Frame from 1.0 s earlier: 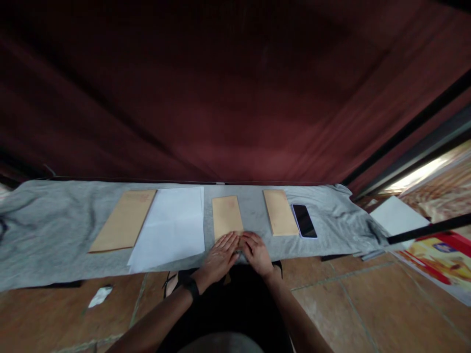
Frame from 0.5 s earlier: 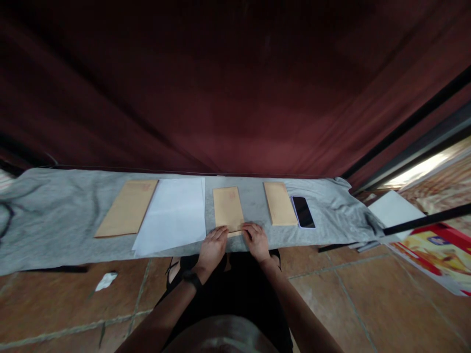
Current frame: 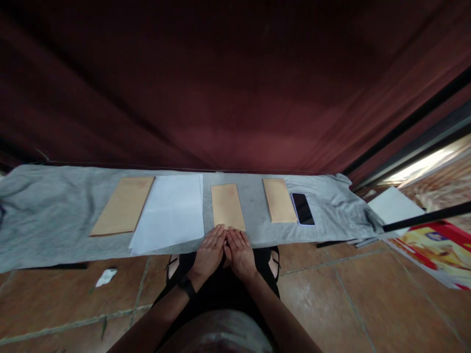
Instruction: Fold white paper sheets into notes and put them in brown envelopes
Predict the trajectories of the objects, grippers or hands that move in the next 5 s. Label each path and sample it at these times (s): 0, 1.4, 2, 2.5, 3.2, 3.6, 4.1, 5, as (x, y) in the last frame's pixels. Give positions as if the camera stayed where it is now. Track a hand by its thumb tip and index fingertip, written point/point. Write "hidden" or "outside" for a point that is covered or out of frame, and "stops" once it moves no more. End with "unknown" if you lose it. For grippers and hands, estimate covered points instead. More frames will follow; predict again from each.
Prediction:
left hand: (221, 245)/(227, 231) (223, 244)/(224, 234) (230, 224)/(228, 213) (229, 230)/(224, 218) (220, 227)/(219, 218) (243, 205)/(244, 195) (242, 201)/(245, 191) (243, 240)/(248, 225)
right hand: (225, 247)/(225, 233) (240, 241)/(239, 227) (237, 231)/(236, 223) (236, 229)/(236, 234) (241, 240)/(237, 227) (240, 241)/(237, 227) (241, 240)/(237, 227) (247, 240)/(240, 235)

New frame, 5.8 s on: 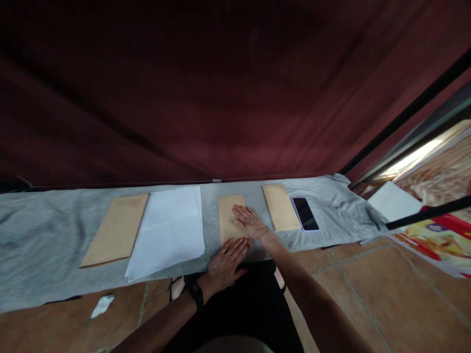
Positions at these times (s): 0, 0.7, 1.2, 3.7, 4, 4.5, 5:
brown envelope: (233, 221) (234, 220) (235, 220) (247, 230) (250, 236) (237, 216) (253, 216)
left hand: (246, 271)/(250, 248) (246, 270)/(249, 249) (240, 271)/(244, 248) (245, 258)/(243, 256) (244, 264)/(240, 264) (245, 248)/(242, 241) (260, 247)/(256, 241)
right hand: (236, 222)/(232, 211) (238, 234)/(233, 222) (247, 264)/(244, 243) (257, 231)/(255, 233) (261, 219)/(263, 224) (260, 231)/(258, 233) (264, 240)/(261, 246)

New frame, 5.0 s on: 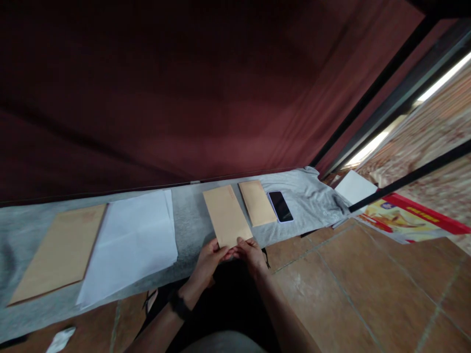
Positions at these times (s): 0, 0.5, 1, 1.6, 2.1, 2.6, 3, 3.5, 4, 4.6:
brown envelope: (227, 216) (253, 200) (258, 202) stops
left hand: (234, 247)/(232, 241) (233, 243)/(231, 241) (231, 248)/(230, 247) (228, 249)/(228, 249) (224, 255)/(225, 255) (221, 258)/(223, 259) (184, 261)/(177, 245) (169, 262)/(168, 252) (159, 258)/(156, 267) (147, 253)/(136, 267)
right hand: (238, 238)/(237, 245) (260, 219)/(263, 227) (266, 216)/(269, 223) (264, 217)/(264, 224) (262, 218)/(264, 225) (262, 218)/(265, 225) (264, 220)/(263, 228) (263, 223)/(262, 229) stops

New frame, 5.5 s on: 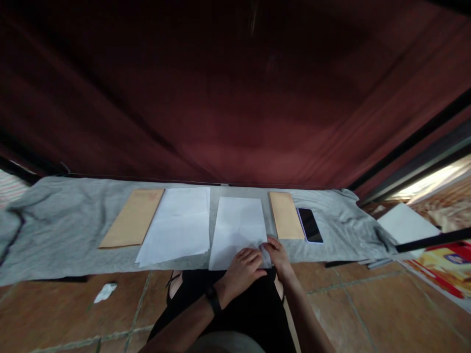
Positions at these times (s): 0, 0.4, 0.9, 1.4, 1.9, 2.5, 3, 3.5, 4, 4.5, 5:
white paper sheet: (239, 230) (243, 223) stops
left hand: (263, 270)/(262, 265) (239, 261)/(243, 250) (226, 259)/(236, 253) (226, 259)/(236, 255) (237, 258)/(237, 255) (213, 227)/(212, 214) (204, 231)/(197, 216) (196, 232)/(196, 233) (244, 218)/(242, 209) (240, 204)/(237, 194) (238, 207)/(238, 198)
right hand: (263, 242)/(262, 241) (266, 234)/(264, 233) (265, 234)/(263, 231) (257, 237)/(255, 225) (251, 236)/(251, 223) (243, 228)/(242, 216) (243, 228)/(242, 216) (244, 228)/(243, 217) (241, 224)/(239, 213) (245, 204)/(246, 196) (241, 212)/(242, 203)

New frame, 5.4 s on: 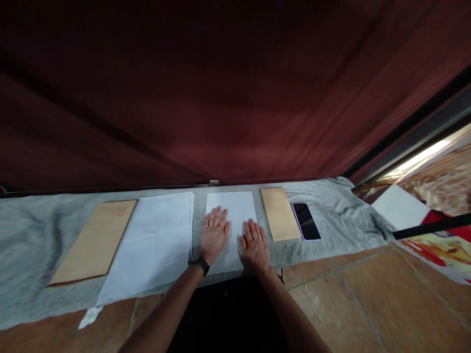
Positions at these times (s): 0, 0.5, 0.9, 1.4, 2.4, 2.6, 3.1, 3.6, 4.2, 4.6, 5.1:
left hand: (228, 224)/(226, 211) (225, 260)/(226, 242) (228, 267)/(228, 248) (228, 272)/(226, 252) (235, 269)/(242, 254) (233, 268)/(243, 254) (193, 258)/(193, 236) (172, 265)/(186, 255) (212, 258)/(215, 241) (244, 237)/(245, 223) (231, 256)/(228, 237)
right hand: (243, 238)/(246, 223) (238, 253)/(239, 237) (247, 257)/(248, 241) (257, 265)/(257, 246) (261, 261)/(247, 250) (257, 264)/(247, 249) (252, 265)/(242, 250) stops

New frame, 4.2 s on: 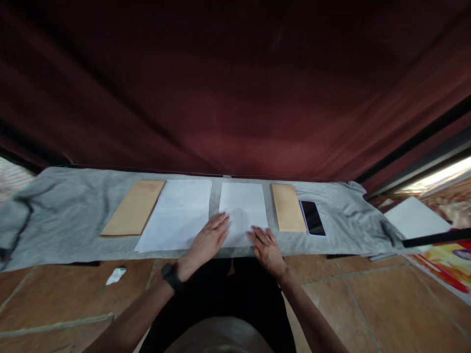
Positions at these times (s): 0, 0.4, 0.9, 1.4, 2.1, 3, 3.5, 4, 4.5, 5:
white paper sheet: (243, 213) (243, 213) (243, 213) (242, 218) (240, 226) (241, 213) (240, 209) stops
left hand: (224, 234)/(228, 221) (252, 223)/(254, 212) (240, 237)/(239, 221) (225, 250)/(234, 246) (209, 251)/(223, 247) unknown
right hand: (257, 246)/(247, 234) (256, 247)/(248, 235) (256, 247)/(249, 234) (260, 255)/(249, 246) (270, 255)/(258, 246) (263, 221)/(263, 226) (261, 213)/(264, 216) (261, 209)/(264, 210) (243, 214)/(245, 203) (242, 217)/(244, 205)

